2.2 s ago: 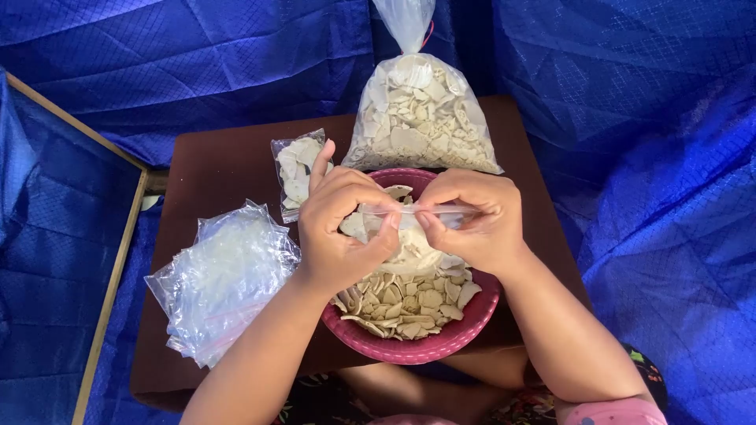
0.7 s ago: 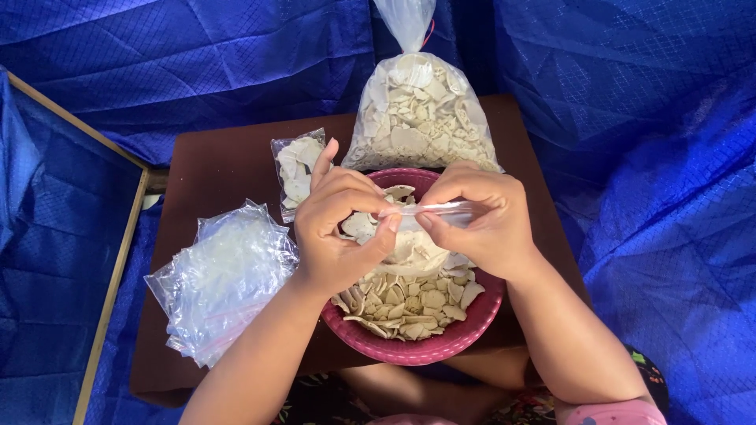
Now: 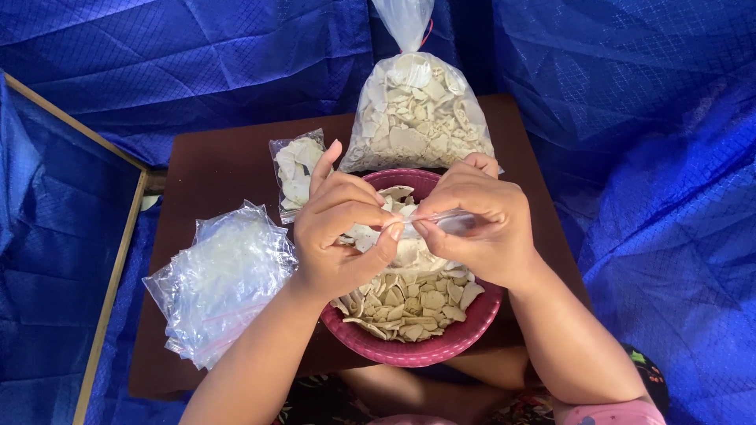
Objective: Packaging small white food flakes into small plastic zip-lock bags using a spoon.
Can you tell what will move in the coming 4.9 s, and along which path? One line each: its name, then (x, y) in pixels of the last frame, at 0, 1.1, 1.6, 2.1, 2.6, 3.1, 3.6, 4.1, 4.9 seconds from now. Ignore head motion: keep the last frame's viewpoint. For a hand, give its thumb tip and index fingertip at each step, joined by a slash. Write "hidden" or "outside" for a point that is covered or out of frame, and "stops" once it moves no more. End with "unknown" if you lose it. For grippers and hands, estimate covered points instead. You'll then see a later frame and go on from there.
small zip bag filled with round white chips: (409, 246) (408, 246) (403, 227) (401, 209) (390, 209) (419, 219) (447, 229) (417, 235) (315, 224)
left hand: (399, 218)/(395, 223) (399, 219)/(399, 221) (378, 192)/(385, 191) (374, 179)/(384, 161) (344, 202)/(353, 169) (393, 249)/(401, 239) (382, 247)/(391, 209) (369, 247)/(381, 235) (298, 267)/(280, 210)
right hand: (413, 223)/(418, 224) (411, 226)/(413, 225) (406, 221)/(407, 190) (425, 196)/(429, 192) (443, 215)/(460, 140) (433, 223)/(439, 189) (448, 227)/(460, 186) (464, 235)/(452, 193) (344, 203)/(327, 180)

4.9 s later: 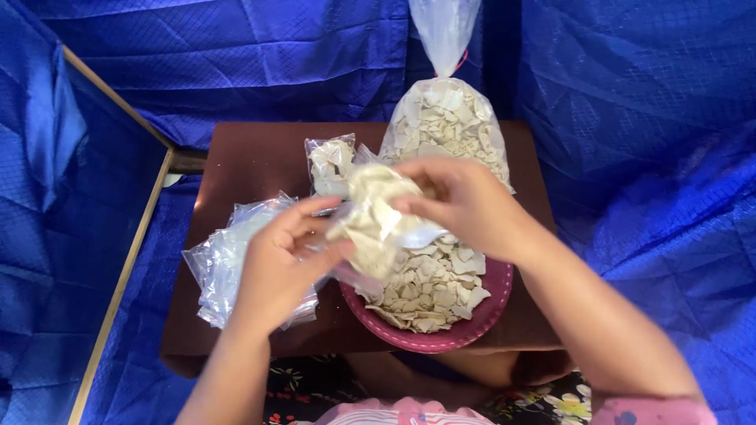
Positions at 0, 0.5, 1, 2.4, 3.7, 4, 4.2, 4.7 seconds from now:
small zip bag filled with round white chips: (374, 221) (307, 163) (306, 170) stops
left hand: (349, 256)/(339, 204) (306, 184)/(280, 151) (298, 182)/(280, 133) (272, 316)/(275, 278) (250, 278)/(245, 270) (263, 294)/(255, 292) (277, 304)/(273, 291) (309, 298)/(299, 274)
right hand: (400, 206)/(387, 184) (319, 138)/(313, 126) (351, 203)/(333, 140) (413, 239)/(402, 186) (454, 317)/(449, 283) (455, 319)/(449, 283) (453, 322)/(445, 286) (450, 323)/(443, 287)

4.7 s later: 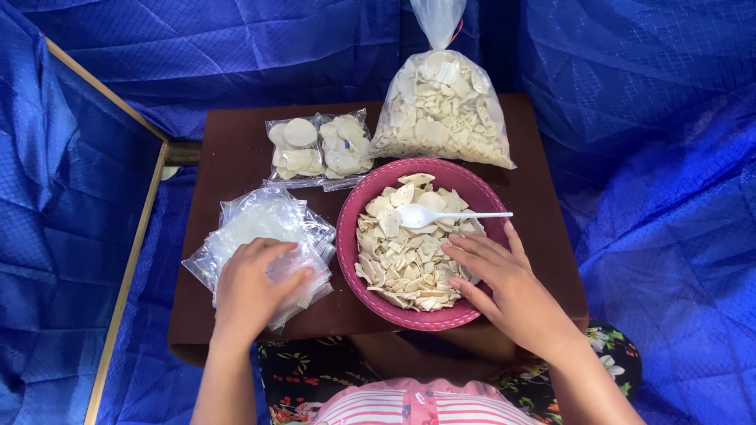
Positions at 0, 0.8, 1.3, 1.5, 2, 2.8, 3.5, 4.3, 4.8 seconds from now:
clear zip bag with red seal line: (278, 254) (302, 219) (450, 247) (440, 246) (435, 253) (456, 227) (418, 240) (374, 181) (347, 192)
white plastic spoon: (443, 215) (443, 215) (443, 215) (443, 215) (443, 215) (443, 215) (443, 215) (430, 216) (476, 200)
left hand: (308, 274)/(296, 251) (289, 216)/(276, 189) (429, 215)/(432, 182) (430, 216)/(416, 169) (453, 264)/(434, 221) (453, 274)/(445, 243) (436, 274)/(449, 226) (382, 188)/(380, 164) (351, 195)/(349, 168)
right hand: (453, 286)/(444, 251) (449, 292)/(452, 235) (476, 235)/(476, 233) (469, 235)/(466, 232) (450, 257)/(456, 221) (509, 246)/(494, 222) (462, 274)/(438, 251) (452, 226)/(442, 217) (496, 208)/(488, 203)

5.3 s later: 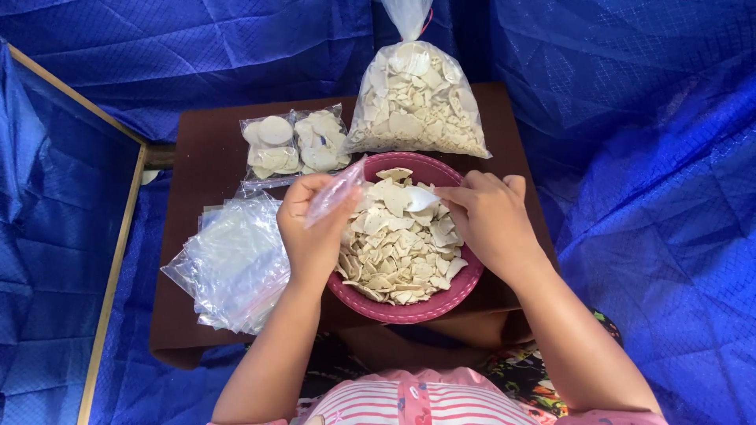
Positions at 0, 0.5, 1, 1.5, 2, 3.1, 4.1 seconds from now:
clear zip bag with red seal line: (339, 198) (346, 205) (383, 234) (389, 222) (391, 216) (391, 230) (344, 218)
white plastic spoon: (430, 197) (420, 200) (465, 181) (435, 192) (425, 203) (415, 199) (412, 180)
left hand: (361, 191)/(337, 184) (336, 182)/(350, 177) (404, 230)/(394, 199) (401, 217)/(403, 191) (409, 192)/(417, 172) (387, 218)/(392, 205) (346, 180)/(363, 173)
right hand: (446, 201)/(438, 200) (436, 206)/(427, 201) (492, 184)/(483, 177) (469, 196)/(445, 187) (451, 203)/(431, 180) (460, 211)/(426, 184) (431, 176)/(423, 174)

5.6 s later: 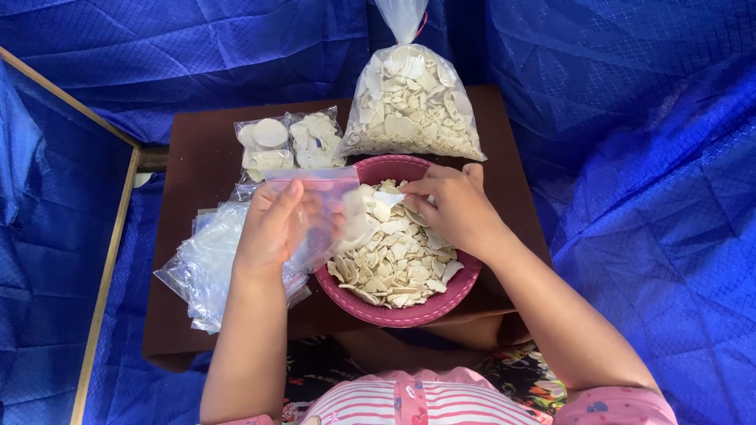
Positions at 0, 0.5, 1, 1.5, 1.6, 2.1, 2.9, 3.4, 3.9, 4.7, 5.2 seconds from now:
clear zip bag with red seal line: (319, 216) (331, 214) (310, 219) (326, 218) (329, 217) (328, 216) (350, 214) (402, 226) (411, 223) (433, 198) (439, 212)
white plastic spoon: (395, 197) (409, 199) (419, 208) (392, 202) (406, 192) (411, 190) (452, 170) (481, 166) (443, 182) (439, 172) (449, 180)
left hand: (296, 185)/(320, 190) (308, 176)/(335, 179) (286, 187)/(307, 189) (306, 190)/(330, 192) (308, 192)/(329, 190) (309, 190)/(330, 187) (349, 189)/(355, 182) (410, 210)/(422, 190) (410, 202)/(421, 193) (419, 239)/(432, 190) (417, 259)/(429, 204)
right hand: (409, 200)/(403, 197) (434, 201)/(423, 194) (438, 212)/(433, 208) (411, 206)/(402, 201) (422, 200)/(415, 193) (420, 190)/(414, 186) (476, 180)/(467, 168) (508, 171)/(490, 159) (470, 181)/(453, 178) (470, 169)/(463, 164) (478, 177)/(468, 167)

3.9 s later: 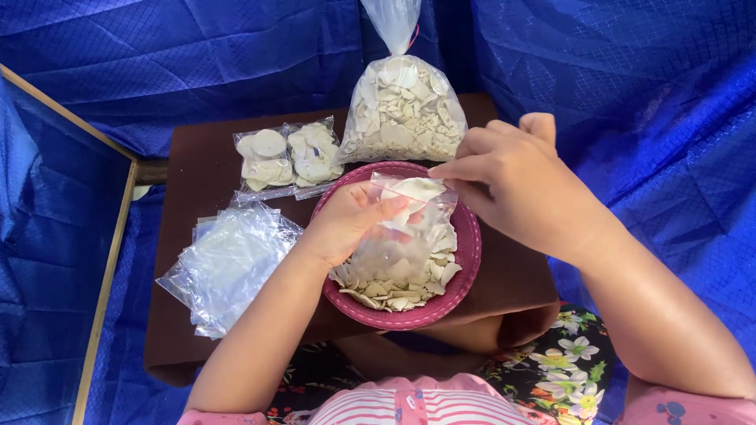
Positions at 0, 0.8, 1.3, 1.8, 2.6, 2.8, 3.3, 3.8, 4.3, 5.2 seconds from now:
clear zip bag with red seal line: (402, 227) (422, 202) (429, 216) (421, 218) (411, 219) (398, 226) (359, 212) (364, 222) (350, 207) (350, 200)
white plastic spoon: (430, 185) (426, 176) (435, 184) (419, 196) (411, 198) (405, 201) (411, 156) (411, 272) (382, 297) (381, 286)
left hand: (400, 206)/(411, 198) (409, 243)/(421, 195) (408, 262)/(419, 209) (405, 258)/(428, 254) (391, 240)/(409, 198) (375, 240)/(384, 192) (354, 196)/(365, 180) (363, 192)/(371, 181) (335, 178)/(352, 169) (328, 168)/(352, 162)
right hand: (455, 184)/(439, 181) (455, 172)/(448, 168) (462, 180)/(453, 171) (447, 194)/(438, 186) (448, 200)/(431, 186) (431, 189)/(426, 186) (444, 164)/(431, 150) (447, 278)/(434, 263) (405, 363)/(392, 284) (402, 288)/(396, 286)

